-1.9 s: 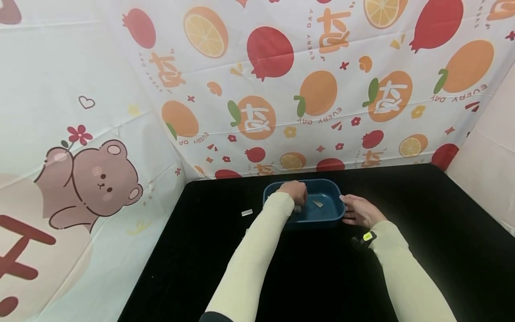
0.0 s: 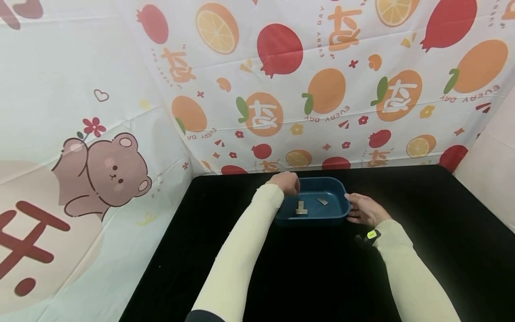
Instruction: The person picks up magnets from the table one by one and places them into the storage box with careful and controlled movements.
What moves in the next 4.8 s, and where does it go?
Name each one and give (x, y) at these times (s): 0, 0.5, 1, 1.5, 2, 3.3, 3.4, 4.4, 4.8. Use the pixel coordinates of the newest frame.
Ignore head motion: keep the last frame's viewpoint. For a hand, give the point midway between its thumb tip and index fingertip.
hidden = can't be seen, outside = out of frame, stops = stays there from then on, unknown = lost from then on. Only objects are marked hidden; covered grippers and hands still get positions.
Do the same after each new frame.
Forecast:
left hand: (283, 195) (274, 188) (259, 187) (243, 191) (227, 198) (235, 211) stops

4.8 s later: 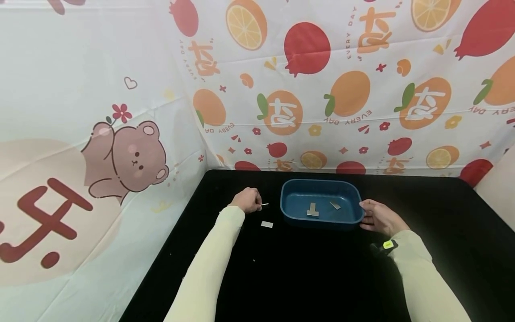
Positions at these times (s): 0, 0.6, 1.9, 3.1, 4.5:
small silver rectangular magnet: (264, 205) (264, 204) (262, 189) (272, 180) (294, 173)
left hand: (247, 209) (246, 209) (245, 195) (255, 185) (277, 178)

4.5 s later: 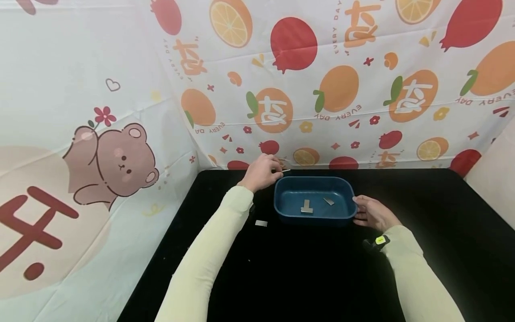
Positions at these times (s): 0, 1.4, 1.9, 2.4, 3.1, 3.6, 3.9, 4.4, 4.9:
small silver rectangular magnet: (286, 171) (300, 177) (303, 179) (308, 179) (314, 184) (315, 187) (314, 187) stops
left hand: (269, 176) (283, 179) (286, 182) (291, 181) (296, 186) (298, 186) stops

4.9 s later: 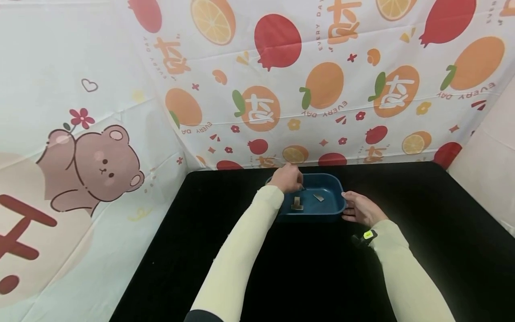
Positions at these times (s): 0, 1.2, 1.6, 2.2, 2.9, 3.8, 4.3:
small silver rectangular magnet: (303, 188) hidden (295, 202) stops

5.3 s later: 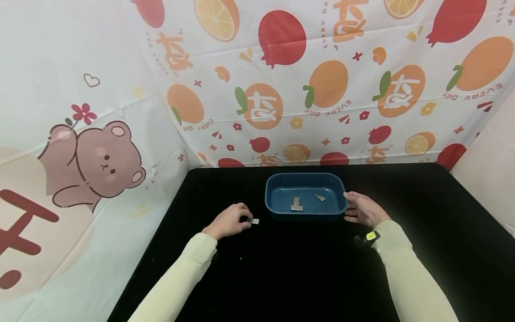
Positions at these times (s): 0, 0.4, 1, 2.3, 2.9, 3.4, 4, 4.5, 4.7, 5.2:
small silver rectangular magnet: (254, 221) (254, 221) (253, 220) (252, 220) (250, 210) (251, 195) (266, 186) (275, 185) (277, 183) (280, 177)
left hand: (237, 223) (237, 224) (236, 224) (235, 224) (232, 214) (234, 200) (248, 190) (258, 189) (260, 186) (263, 181)

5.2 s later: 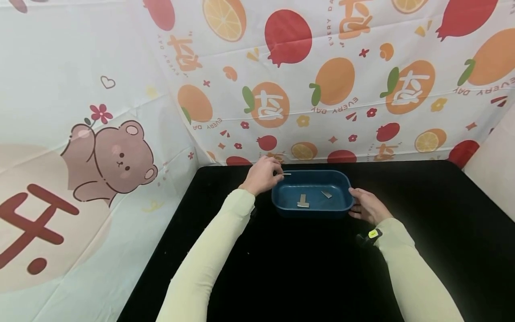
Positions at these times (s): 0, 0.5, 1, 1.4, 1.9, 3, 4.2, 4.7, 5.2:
small silver rectangular magnet: (286, 174) (293, 174) (294, 173) (299, 172) (300, 174) (307, 180) hidden hidden hidden
left hand: (270, 178) (277, 176) (278, 175) (282, 173) (285, 174) (296, 180) unknown

